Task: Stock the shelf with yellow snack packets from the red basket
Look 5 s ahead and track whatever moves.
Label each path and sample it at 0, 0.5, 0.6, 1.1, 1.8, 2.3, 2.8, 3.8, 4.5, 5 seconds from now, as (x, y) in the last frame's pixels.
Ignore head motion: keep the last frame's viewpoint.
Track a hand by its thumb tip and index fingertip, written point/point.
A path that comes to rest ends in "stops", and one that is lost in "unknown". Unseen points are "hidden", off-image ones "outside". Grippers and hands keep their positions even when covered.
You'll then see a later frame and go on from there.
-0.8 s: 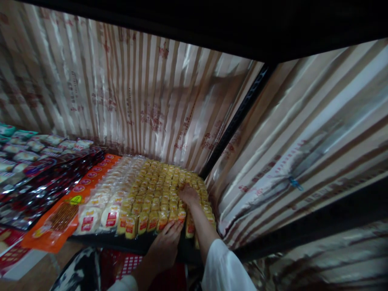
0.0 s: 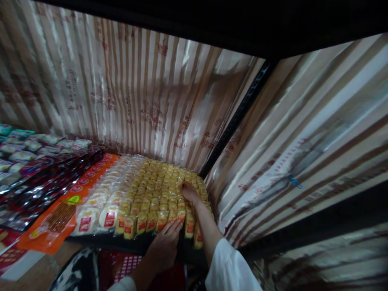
left hand: (170, 247)/(183, 228) (169, 248)/(183, 229) (170, 248)/(182, 229) (178, 249)/(184, 231) (174, 246)/(182, 234) (176, 249)/(182, 234) (178, 247)/(183, 232) (178, 247)/(183, 233) (189, 253)/(197, 239) (185, 247)/(189, 234)
right hand: (178, 190)/(178, 185) (177, 188)/(177, 184) (177, 188)/(176, 184) (183, 213)/(179, 205) (188, 251)/(188, 233) (181, 253)/(183, 235) (180, 245)/(180, 228) (181, 240)/(186, 222) (184, 229)/(188, 217) (198, 210)/(196, 197)

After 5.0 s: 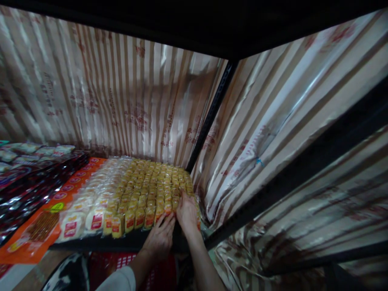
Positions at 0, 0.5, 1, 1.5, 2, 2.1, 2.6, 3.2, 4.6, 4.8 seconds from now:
right hand: (183, 201)/(181, 190) (177, 188)/(177, 179) (178, 184)/(178, 176) (173, 182)/(175, 180) (177, 181)/(177, 178) (178, 182)/(177, 180) (178, 183)/(177, 179) (176, 181)/(177, 175) (170, 222)/(174, 209) (172, 229)/(175, 215)

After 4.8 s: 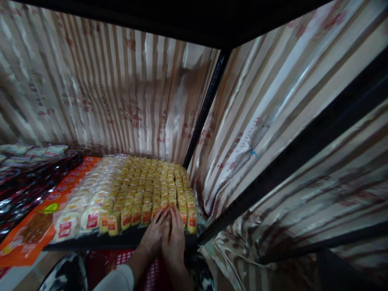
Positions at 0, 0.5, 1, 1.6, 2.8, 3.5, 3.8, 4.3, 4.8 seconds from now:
left hand: (170, 233)/(177, 219) (170, 232)/(175, 218) (170, 239)/(180, 229) (172, 240)/(181, 227) (171, 238)/(180, 224) (172, 238)/(181, 222) (170, 237)/(180, 223) (171, 237)/(180, 223) (176, 239)/(181, 222)
right hand: (168, 224)/(171, 209) (174, 232)/(177, 218) (180, 232)/(180, 219) (179, 227)/(182, 216) (177, 189)/(178, 182) (177, 184)/(177, 178) (193, 184)/(195, 182) (187, 187)/(186, 185) (178, 177)/(176, 176)

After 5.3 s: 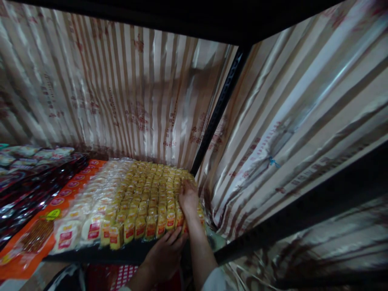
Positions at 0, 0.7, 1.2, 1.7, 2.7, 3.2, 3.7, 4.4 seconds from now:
yellow snack packet with red label: (205, 247) (205, 247) hidden hidden hidden (204, 230) (203, 257) (200, 255)
left hand: (184, 260)/(187, 242) (181, 265)/(189, 252) (178, 257)/(188, 242) (173, 255)/(189, 240) (177, 255)/(189, 240) (177, 259)/(188, 246) (175, 259)/(187, 246) (197, 261)/(194, 257)
right hand: (184, 188)/(183, 182) (182, 218)/(184, 207) (193, 214)/(197, 205) unknown

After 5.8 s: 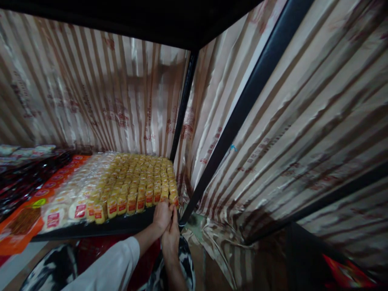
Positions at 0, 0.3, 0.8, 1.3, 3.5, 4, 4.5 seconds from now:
yellow snack packet with red label: (175, 200) (174, 199) (174, 200) (172, 192) hidden hidden hidden
left hand: (172, 205)/(171, 207) (171, 203)/(169, 207) (165, 211)/(167, 217) (154, 220)/(163, 215) (169, 212)/(176, 201) stops
right hand: (169, 219)/(175, 207) (168, 217)/(174, 206) (168, 218)/(172, 206) (173, 192)/(181, 187) unknown

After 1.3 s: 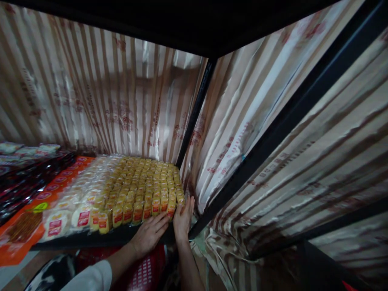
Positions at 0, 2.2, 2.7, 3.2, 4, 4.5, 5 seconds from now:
left hand: (160, 233)/(170, 227) (176, 224)/(185, 213) (178, 225)/(185, 214) (177, 224)/(185, 216) (173, 236)/(178, 223) (167, 229)/(174, 218) (167, 231)/(171, 217)

